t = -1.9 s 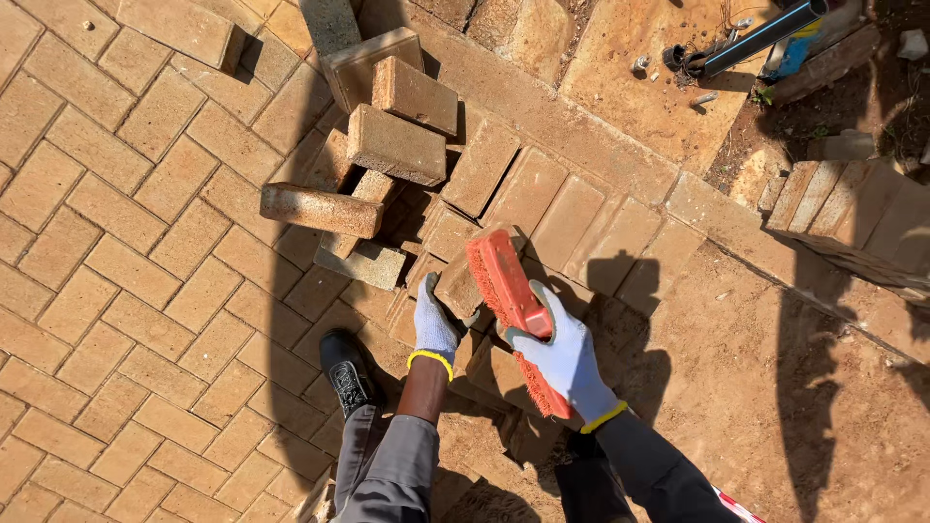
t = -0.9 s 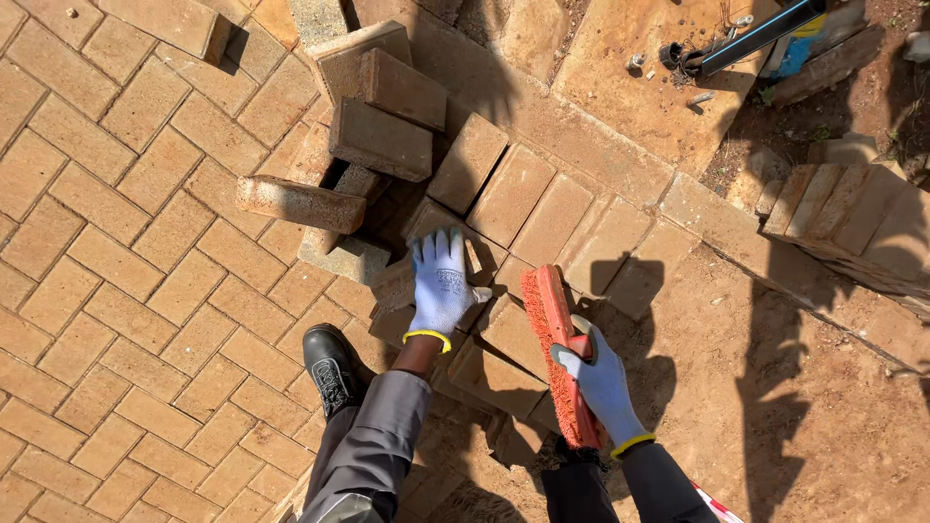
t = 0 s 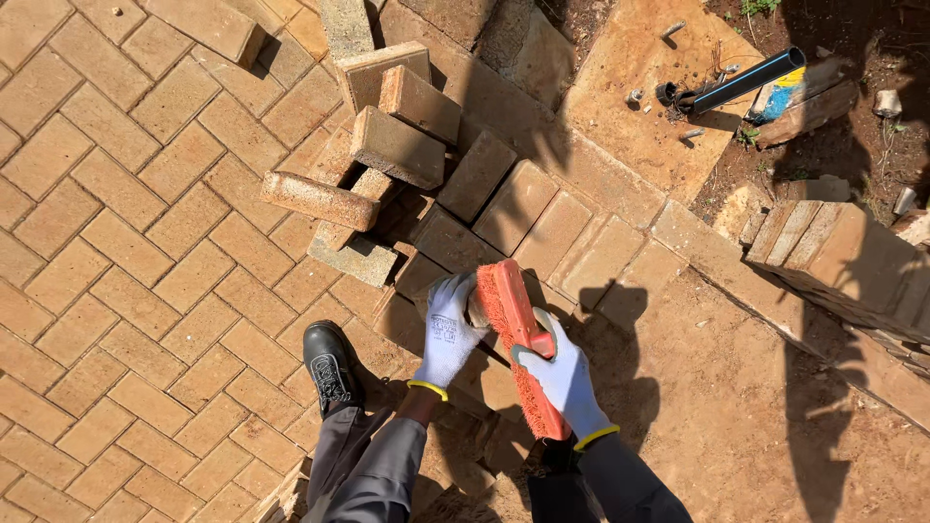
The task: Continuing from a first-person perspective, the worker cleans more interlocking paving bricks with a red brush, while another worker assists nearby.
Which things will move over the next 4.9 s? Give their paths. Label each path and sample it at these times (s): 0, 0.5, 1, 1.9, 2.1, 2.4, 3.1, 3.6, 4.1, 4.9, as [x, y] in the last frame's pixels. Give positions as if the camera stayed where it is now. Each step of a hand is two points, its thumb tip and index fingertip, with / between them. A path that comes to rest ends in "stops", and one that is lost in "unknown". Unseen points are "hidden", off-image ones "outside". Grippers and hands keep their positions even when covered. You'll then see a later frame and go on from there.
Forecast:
red scrubbing brush: [522, 346] [602, 453] [609, 440] [622, 456] [623, 455] [616, 462] [576, 453] [558, 410] [499, 311] [528, 295]
tan paving brick: [468, 301] [375, 193] hidden hidden [186, 102] stops
tan paving brick with grey face: hidden hidden hidden hidden hidden [454, 411] [464, 275] [471, 280] [449, 275] [488, 263]
left hand: [493, 315]/[484, 278] [322, 216]/[320, 205] [409, 369]/[397, 378] [458, 384]/[453, 388] [487, 403]/[471, 367] [463, 430]/[444, 418] [462, 309]/[432, 284] [467, 311]/[445, 274] [448, 308]/[435, 264] [491, 293]/[473, 239]
right hand: [516, 349]/[534, 312] [592, 440]/[609, 434] [588, 422]/[608, 400] [603, 437]/[610, 411] [605, 437]/[608, 415] [608, 446]/[614, 436] [563, 427]/[585, 432] [552, 408]/[582, 386] [482, 323]/[515, 286] [510, 294]/[551, 273]

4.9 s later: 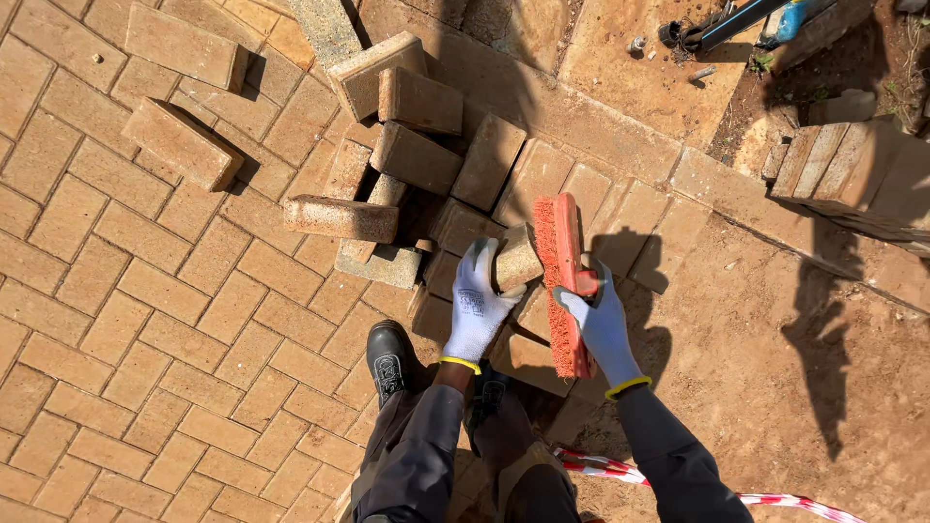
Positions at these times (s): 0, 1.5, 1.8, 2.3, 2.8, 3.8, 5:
red scrubbing brush: [564, 285] [592, 282] [606, 271] [563, 271] [526, 304] [616, 254] [562, 282]
tan paving brick with grey face: [517, 259] [551, 247] [529, 245] [512, 249] [523, 237] [510, 235] [494, 269]
left hand: [525, 288]/[498, 238] [569, 281]/[554, 223] [520, 229]/[471, 234] [480, 238]/[469, 265] [470, 238]/[478, 263] [498, 245]/[450, 222] [511, 292]/[486, 249]
right hand: [546, 288]/[582, 258] [574, 277]/[609, 255] [593, 266]/[626, 246] [545, 280]/[581, 249] [516, 327]/[540, 282] [597, 252]/[632, 234] [540, 287]/[581, 250]

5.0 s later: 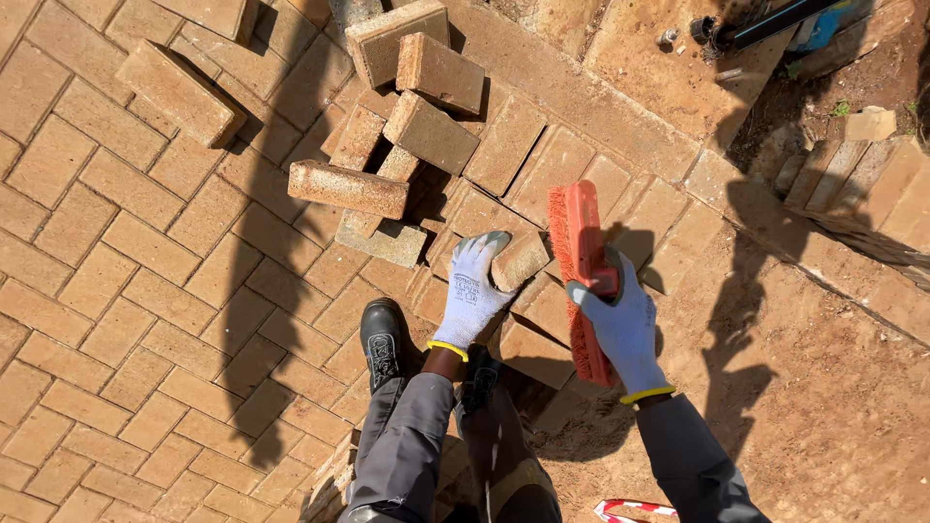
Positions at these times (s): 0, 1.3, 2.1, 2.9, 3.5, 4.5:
red scrubbing brush: [584, 279] [634, 442] [631, 444] [621, 434] [560, 235] [614, 269]
tan paving brick with grey face: [519, 260] [273, 58] stops
tan paving brick: [535, 353] [535, 353] [543, 359] [546, 330] [501, 251] [530, 227]
left hand: [526, 284]/[504, 237] [528, 322]/[492, 337] [522, 334]/[494, 350] [532, 344]/[504, 329] [492, 295]/[462, 255] [550, 257]/[531, 210]
right hand: [563, 282]/[605, 248] [634, 426]/[631, 423] [622, 424]/[629, 420] [634, 431]/[626, 412] [537, 240]/[577, 213] [593, 265]/[632, 240]

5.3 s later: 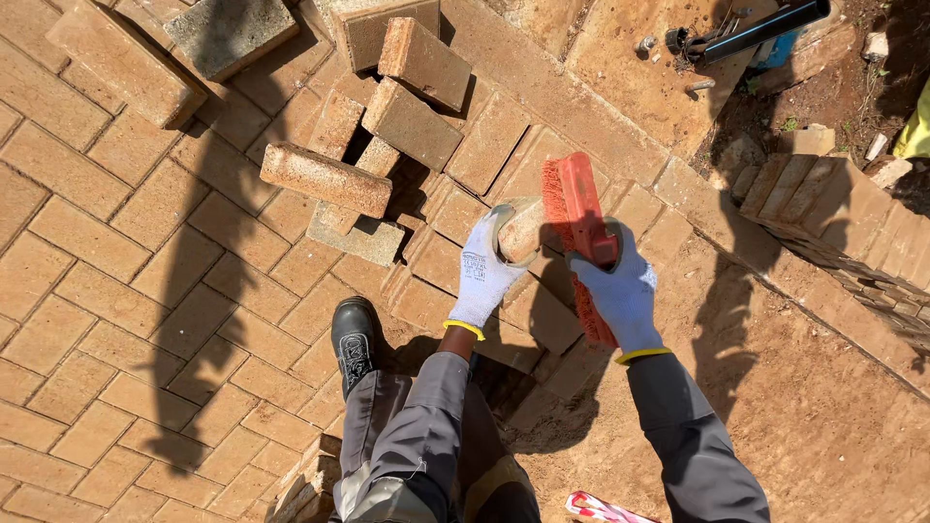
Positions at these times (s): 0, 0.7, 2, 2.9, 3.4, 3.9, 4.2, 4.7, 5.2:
red scrubbing brush: [584, 244] [627, 252] [549, 277] [582, 317] [530, 310] [553, 290] [600, 399] [568, 426] [553, 412]
tan paving brick: [522, 232] [523, 237] [475, 258] [484, 251] [471, 267] [490, 248] [382, 182] [266, 77] [266, 77]
left hand: [543, 255]/[511, 209] [547, 268]/[530, 199] [461, 232]/[438, 259] [496, 276]/[489, 224] [493, 277]/[477, 236] [504, 274]/[482, 223] [357, 197]/[343, 193] [542, 303]/[523, 271] [521, 349]/[486, 322]
right hand: [563, 257]/[604, 222] [623, 244]/[639, 236] [533, 288]/[571, 261] [577, 315]/[598, 297] [506, 325]/[542, 283] [537, 291]/[567, 273] [597, 391]/[601, 377] [567, 404]/[557, 409] [557, 385]/[546, 392]

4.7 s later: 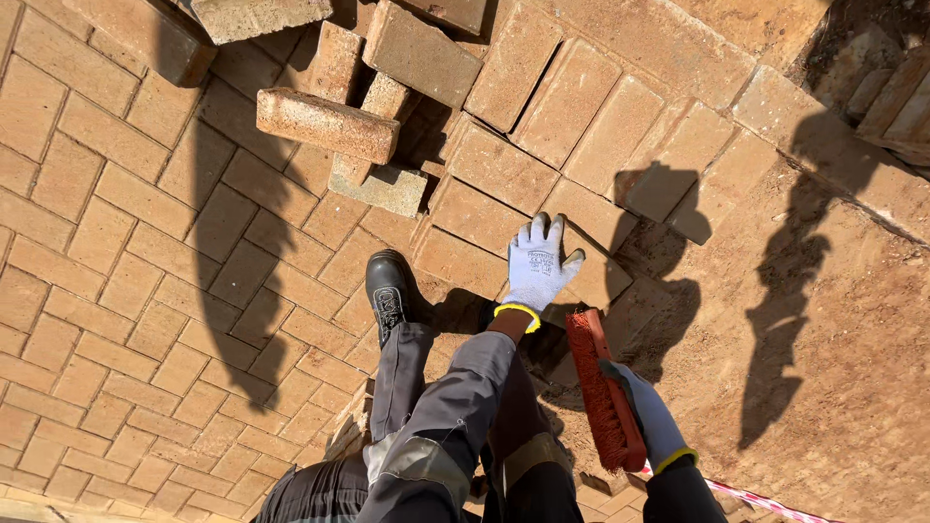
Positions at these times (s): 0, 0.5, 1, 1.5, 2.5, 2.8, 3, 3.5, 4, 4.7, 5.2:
red scrubbing brush: [604, 389] [590, 373] [600, 381] [554, 328] [541, 234] [624, 190] [611, 252] [620, 235] [648, 225] [592, 257] [526, 270]
tan paving brick: [589, 269] [582, 289] [581, 294] [586, 220] [442, 162] [491, 165] [492, 160] [572, 174] [594, 179] [556, 192] [551, 178]
left hand: [581, 255]/[559, 219] [557, 305]/[519, 276] [553, 286]/[527, 287] [540, 249]/[501, 215] [493, 212]/[468, 169] [525, 225]/[515, 165] [535, 209]/[504, 151] [589, 204]/[568, 152] [580, 215]/[557, 161] [500, 168]/[472, 185] [478, 173]/[464, 200]
right hand: [603, 366]/[593, 370] [594, 345]/[584, 351] [587, 367]/[586, 355] [586, 319]/[573, 294] [513, 245]/[562, 206] [607, 183]/[646, 166] [598, 245]/[634, 217] [603, 245]/[654, 206] [627, 224]/[679, 198] [586, 262]/[622, 235] [514, 301]/[549, 248]

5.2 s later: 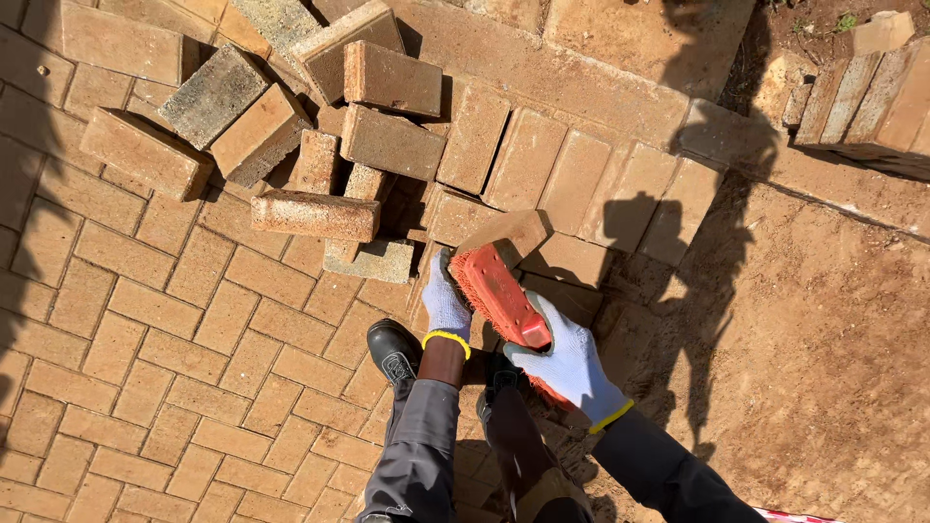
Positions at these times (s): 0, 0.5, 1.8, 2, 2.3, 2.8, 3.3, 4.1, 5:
red scrubbing brush: [511, 320] [562, 258] [544, 305] [552, 294] [584, 269] [661, 429] [681, 311] [624, 328] [523, 357]
tan paving brick: [503, 243] [492, 252] [496, 271] [498, 258] [489, 240] [322, 145] [295, 130] [249, 104] [249, 104]
tan paving brick: hidden hidden hidden hidden hidden [608, 354] [608, 354] [561, 319] [487, 278]
left hand: [453, 240]/[447, 264] [454, 236]/[450, 261] [517, 292]/[496, 242] [516, 282]/[487, 232] [507, 263]/[466, 226] [380, 225]/[369, 210] [591, 367]/[574, 369] [565, 350]/[524, 332] [476, 332]/[455, 298]
right hand: [505, 351]/[529, 296] [550, 256]/[573, 234] [540, 313]/[564, 272] [542, 294]/[579, 254] [569, 255]/[602, 245] [680, 417]/[672, 415] [689, 308]/[685, 306] [636, 333]/[645, 329] [513, 385]/[531, 329]

